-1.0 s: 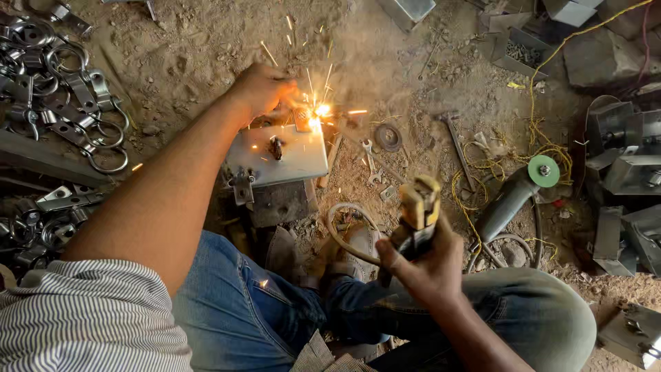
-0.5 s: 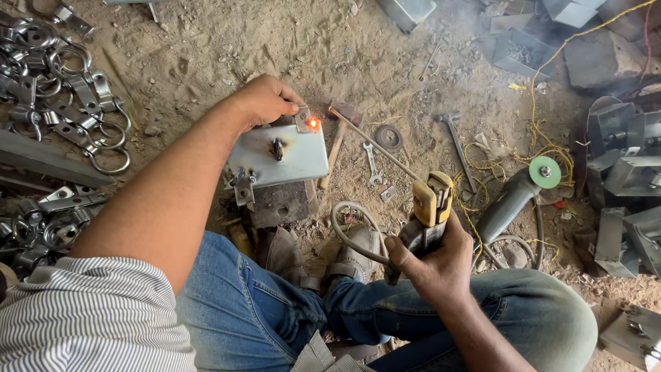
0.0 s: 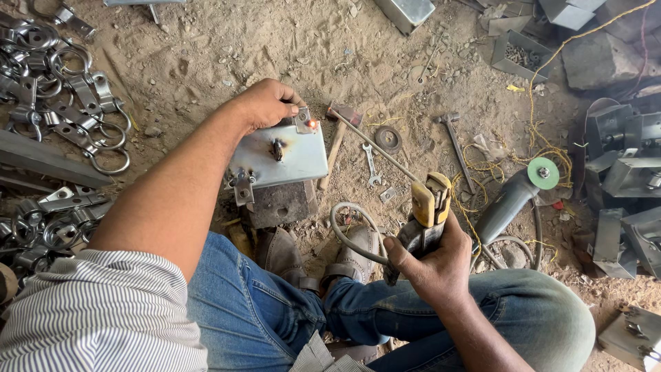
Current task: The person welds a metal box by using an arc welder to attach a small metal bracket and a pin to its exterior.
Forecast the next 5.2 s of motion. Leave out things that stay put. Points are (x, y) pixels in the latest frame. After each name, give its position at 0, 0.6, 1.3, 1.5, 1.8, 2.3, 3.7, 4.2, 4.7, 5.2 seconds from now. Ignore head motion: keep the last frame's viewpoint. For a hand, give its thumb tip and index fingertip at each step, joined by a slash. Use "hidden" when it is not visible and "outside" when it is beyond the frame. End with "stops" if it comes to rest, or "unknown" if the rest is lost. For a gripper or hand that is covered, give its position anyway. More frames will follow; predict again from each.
yellow and black electrode holder with welding rod: (427, 216) (424, 217) (420, 202) (386, 225) (370, 233) (368, 238) (370, 237) (382, 235) (387, 240) (387, 241)
left hand: (298, 112)/(304, 109) (298, 112)/(305, 110) (416, 304)/(394, 235) (409, 288)/(412, 268) (401, 276)/(408, 267) (404, 281)/(411, 272) (402, 282)/(402, 259) (411, 283)/(414, 272) (414, 290)/(419, 271) (414, 293)/(416, 262)
right hand: (388, 240)/(413, 204) (387, 240)/(413, 198) (381, 231)/(413, 203) (360, 253)/(391, 221) (367, 258)/(380, 221) (365, 262)/(380, 226) (357, 263)/(378, 226) (370, 259)/(389, 223) (369, 267)/(392, 232) (367, 266)/(394, 230)

